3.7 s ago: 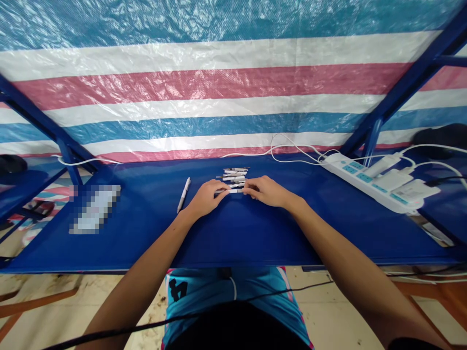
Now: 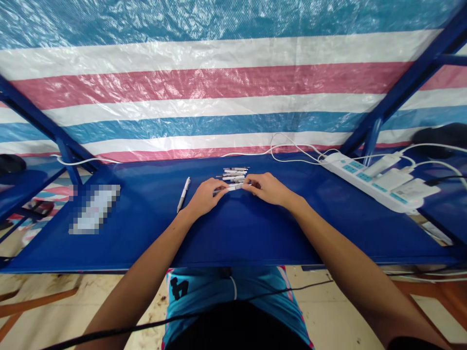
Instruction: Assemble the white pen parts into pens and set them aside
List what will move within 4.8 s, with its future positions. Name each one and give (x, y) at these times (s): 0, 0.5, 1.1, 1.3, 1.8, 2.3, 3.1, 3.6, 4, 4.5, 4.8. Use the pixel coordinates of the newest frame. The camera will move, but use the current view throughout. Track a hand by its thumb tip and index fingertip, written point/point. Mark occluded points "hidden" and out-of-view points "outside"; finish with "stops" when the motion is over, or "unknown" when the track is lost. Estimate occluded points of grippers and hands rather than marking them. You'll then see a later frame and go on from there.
right hand: (239, 186)/(242, 191) (240, 185)/(247, 196) (239, 188)/(244, 194) (240, 187)/(248, 198) (239, 189)/(241, 192) (239, 187)/(249, 198) (240, 181)/(249, 193) (240, 183)/(243, 191) (240, 182)/(252, 194) (240, 181)/(247, 191) (240, 183)/(246, 192)

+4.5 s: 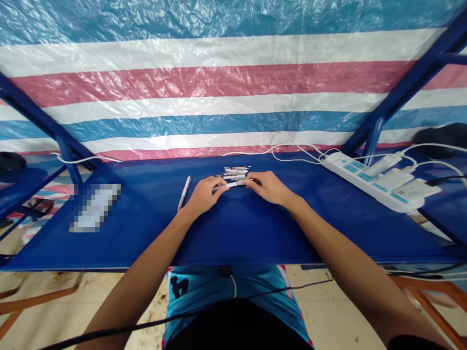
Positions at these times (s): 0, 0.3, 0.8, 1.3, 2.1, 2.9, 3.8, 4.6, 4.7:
white retractable pen: (228, 186) (229, 186) (228, 185) (228, 184) (228, 184) (205, 176) (191, 183) stops
left hand: (228, 186)/(227, 190) (228, 186)/(228, 190) (230, 187)/(227, 188) (227, 182)/(227, 187) (228, 183)/(227, 186) (192, 154)/(193, 166) (171, 160)/(172, 180) stops
right hand: (241, 180)/(247, 190) (240, 182)/(247, 192) (240, 180)/(257, 191) (239, 179)/(245, 188) (242, 180)/(250, 190) (237, 185)/(239, 191) (239, 188)/(241, 196) stops

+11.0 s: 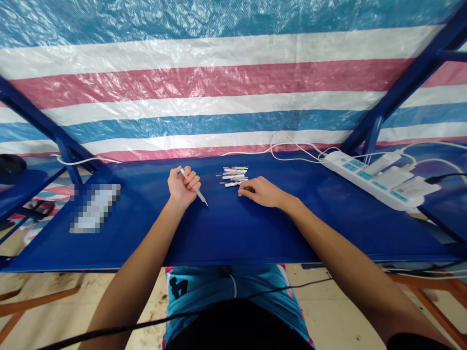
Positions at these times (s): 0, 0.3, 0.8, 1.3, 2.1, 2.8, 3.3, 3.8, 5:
left hand: (183, 167)/(179, 177) (185, 164)/(180, 177) (182, 163)/(177, 176) (178, 162)/(171, 175) (203, 172)/(205, 178) (199, 180)/(202, 177) (197, 181)/(202, 177) (203, 177)/(206, 175) (234, 195)/(243, 179)
right hand: (237, 192)/(238, 200) (238, 191)/(238, 200) (238, 192)/(238, 200) (238, 191)/(238, 200) (237, 193)/(239, 200) (244, 182)/(244, 188) (248, 181)/(243, 183) (247, 184)/(243, 186) (250, 181)/(245, 180)

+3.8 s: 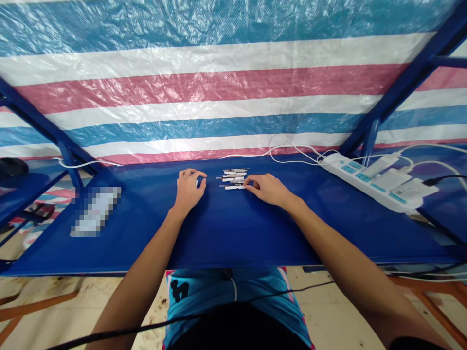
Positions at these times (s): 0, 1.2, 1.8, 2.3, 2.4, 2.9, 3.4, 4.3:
left hand: (203, 179)/(206, 177) (234, 197)/(243, 182) (231, 192)/(237, 188) (232, 192)/(238, 187) (233, 192)/(237, 187) (216, 184)/(222, 186) (206, 185)/(219, 188) (214, 187)/(217, 190)
right hand: (246, 187)/(243, 188) (250, 184)/(245, 182) (254, 184)/(250, 184) stops

